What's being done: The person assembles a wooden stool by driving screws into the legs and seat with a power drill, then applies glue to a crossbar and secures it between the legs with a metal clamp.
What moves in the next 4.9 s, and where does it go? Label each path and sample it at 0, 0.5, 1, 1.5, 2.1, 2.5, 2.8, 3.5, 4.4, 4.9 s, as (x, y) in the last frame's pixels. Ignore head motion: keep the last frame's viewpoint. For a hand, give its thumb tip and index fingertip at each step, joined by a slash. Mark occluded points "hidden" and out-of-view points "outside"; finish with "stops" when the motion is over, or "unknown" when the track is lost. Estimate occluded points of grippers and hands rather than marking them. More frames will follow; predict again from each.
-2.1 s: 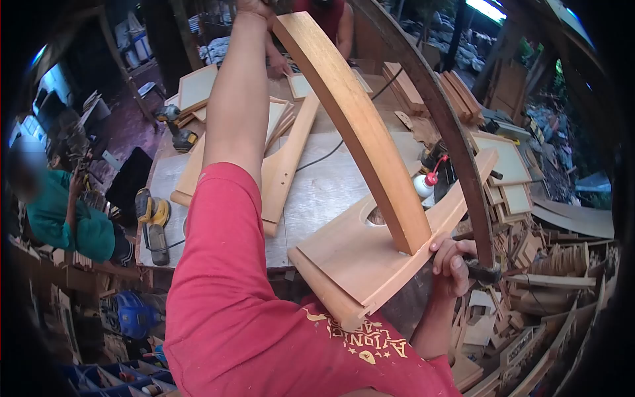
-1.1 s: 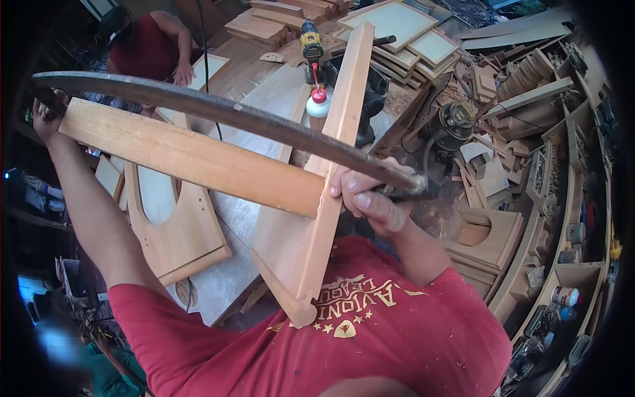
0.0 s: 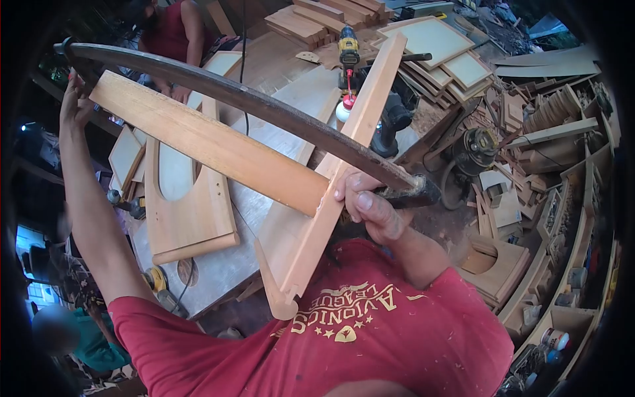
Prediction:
wooden stool leg panel with crossbar: (317, 194) (309, 191) (308, 194) (276, 209) (292, 188) (292, 186) (290, 184) (288, 189) (296, 192) (273, 190)
long metal bar clamp: (253, 102) (224, 109) (208, 100) (157, 112) (230, 161) (262, 120) (255, 115) (215, 103) (246, 129) (204, 109)
left hand: (75, 73)/(82, 71) (88, 95)/(107, 87) (88, 84)/(98, 79) (86, 90)/(98, 85) (98, 87)/(103, 86) (86, 92)/(101, 89) (89, 80)/(110, 83) (83, 69)/(91, 64) (81, 72)/(84, 69) (84, 68)/(94, 60)
right hand: (355, 199)/(349, 194) (351, 210)/(346, 201) (345, 208)/(346, 205) (332, 260)/(322, 232) (307, 248)/(307, 219) (321, 220)/(309, 201) (312, 222)/(308, 207) (325, 238)/(304, 209) (313, 235)/(309, 223) (306, 233)/(299, 220)

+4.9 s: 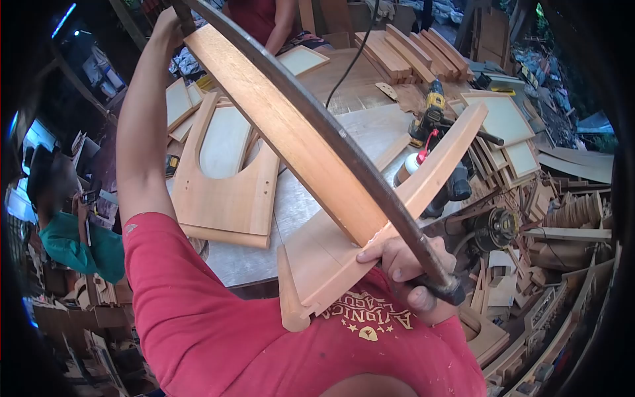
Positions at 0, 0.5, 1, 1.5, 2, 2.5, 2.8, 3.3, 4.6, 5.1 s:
wooden stool leg panel with crossbar: (365, 233) (362, 229) (356, 227) (363, 233) (378, 235) (370, 249) (375, 234) (372, 234) (371, 205) (365, 205)
long metal bar clamp: (322, 121) (335, 84) (324, 82) (348, 104) (374, 128) (347, 96) (338, 101) (370, 105) (591, 243) (571, 307)
left hand: (175, 1)/outside (159, 7)/outside (174, 11)/(198, 6) (181, 27)/(191, 11) (180, 16)/(189, 8) (187, 24)/(170, 9) (185, 22)/(166, 14) (184, 28)/(174, 23) (336, 241)/(325, 209) (323, 236)/(328, 197)
right hand: (412, 295)/(401, 279) (425, 298)/(401, 279) (423, 303)/(398, 281) (427, 303)/(401, 284) (441, 304)/(415, 285) (437, 332)/(417, 304) (435, 339)/(419, 307) (466, 310)/(432, 289) (557, 328)/(553, 316) (535, 343)/(535, 344)

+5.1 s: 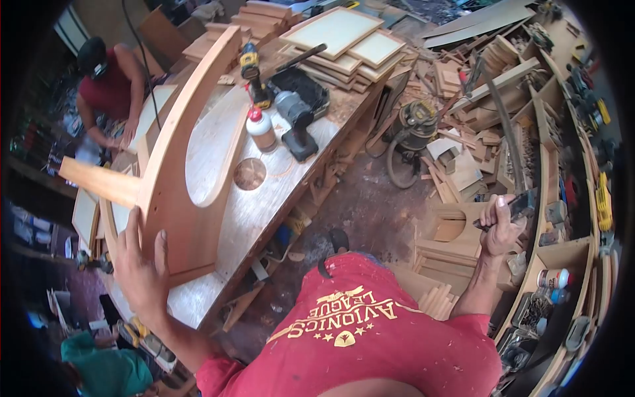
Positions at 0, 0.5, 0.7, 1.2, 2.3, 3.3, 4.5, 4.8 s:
wooden stool leg panel with crossbar: (169, 194) (167, 173) (159, 173) (165, 180) (172, 187) (163, 196) (174, 180) (173, 182)
long metal bar clamp: (506, 129) (462, 42) (424, 20) (301, 4) (237, 44) stops
left hand: (155, 236)/(133, 208) (150, 229)/(121, 201) (154, 226)/(119, 200) (167, 228)/(129, 210) (171, 216)/(134, 214) (160, 214)/(127, 219) (164, 207)/(132, 207) (164, 208)/(131, 208)
right hand: (500, 198)/(501, 199) (471, 78)/(470, 85) (442, 44)/(444, 52) (332, 1)/outside (281, 34)/(270, 29) (297, 90)/(298, 87) (259, 73)/(256, 76) (256, 71)/(256, 74)

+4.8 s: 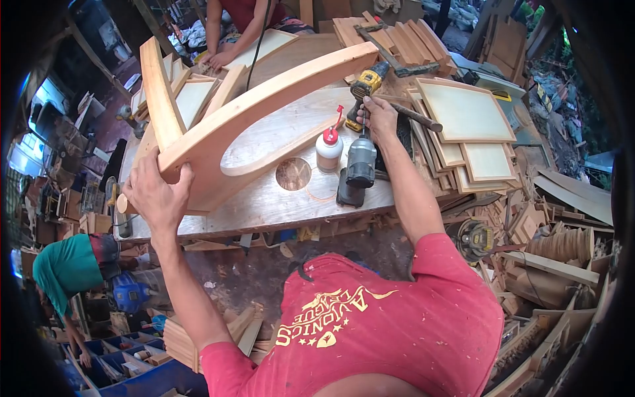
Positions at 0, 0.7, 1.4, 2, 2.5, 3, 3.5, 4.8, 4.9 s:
wooden stool leg panel with crossbar: (204, 151) (201, 151) (195, 148) (182, 144) (182, 148) (183, 147) (202, 135) (190, 119) (193, 118)
black screw: (364, 109) (367, 111) hidden hidden hidden hidden (374, 118) (373, 111) (373, 111)
left hand: (181, 167)/(157, 146) (180, 165)/(156, 147) (178, 159)/(155, 144) (179, 159)/(154, 141) (177, 164)/(151, 144) (177, 161)/(152, 143) (179, 154)/(155, 135) (167, 154)/(146, 141) (170, 154)/(148, 140)
right hand: (366, 98)/(366, 98) (366, 101)/(369, 98) (360, 106)/(358, 109) (377, 110)/(376, 107) (376, 112)/(375, 104) (371, 108)/(372, 105) (375, 110)/(373, 109) (366, 201)/(363, 183) (364, 204)/(360, 182)

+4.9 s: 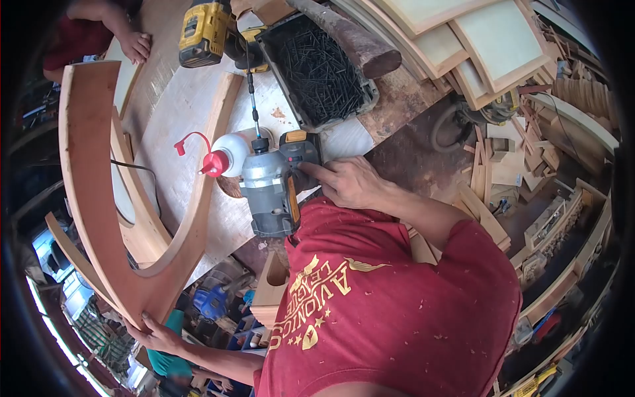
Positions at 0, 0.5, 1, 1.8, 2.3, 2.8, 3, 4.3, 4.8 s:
wooden stool leg panel with crossbar: (117, 258) (116, 272) (106, 279) (116, 274) (114, 273) (109, 268) (107, 268) (118, 267) (121, 267)
right hand: (327, 186)/(304, 164) (313, 192)/(290, 157) (314, 193)/(292, 159) (308, 200)/(275, 158) (307, 198)/(283, 179) (310, 198)/(283, 177) (303, 198)/(275, 171) (316, 186)/(296, 166) (295, 208)/(276, 173)

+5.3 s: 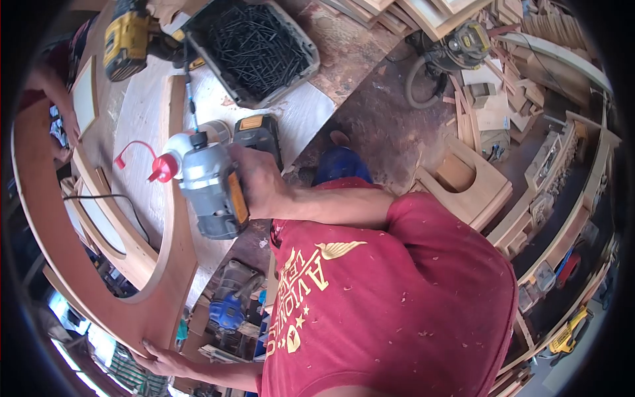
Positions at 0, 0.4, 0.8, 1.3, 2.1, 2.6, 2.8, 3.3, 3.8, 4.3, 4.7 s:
wooden stool leg panel with crossbar: (107, 298) (107, 306) (104, 299) (127, 307) (133, 311) (129, 315) (128, 316) (128, 318) (131, 336) (133, 348) (132, 349)
grey impact driver: (214, 191) (212, 197) (219, 193) (304, 260) (244, 337) (241, 318) (233, 322) (227, 343) (225, 348) (227, 348) (226, 353)
black screw: (187, 58) (181, 46) (201, 80) (245, 151) (146, 322) (138, 307) (135, 312) (138, 332) (138, 339) (142, 338) (142, 343)
left hand: (140, 341)/(131, 343) (138, 342)/(128, 343) (142, 341)/(130, 345) (112, 353)/(117, 330) (104, 329)/(103, 308) (105, 333)/(105, 310) (105, 332)/(106, 311) (105, 334)/(107, 313) (118, 352)/(105, 340) (143, 348)/(138, 356) (141, 348)/(139, 358)
right hand: (217, 190)/(219, 159) (218, 191)/(221, 160) (219, 200)/(219, 151) (261, 253)/(259, 239) (231, 334)/(209, 321) (226, 326)/(211, 299) (224, 331)/(206, 306) (231, 350)/(210, 339) (235, 353)/(205, 346) (235, 356)/(209, 342) (233, 356)/(209, 353)

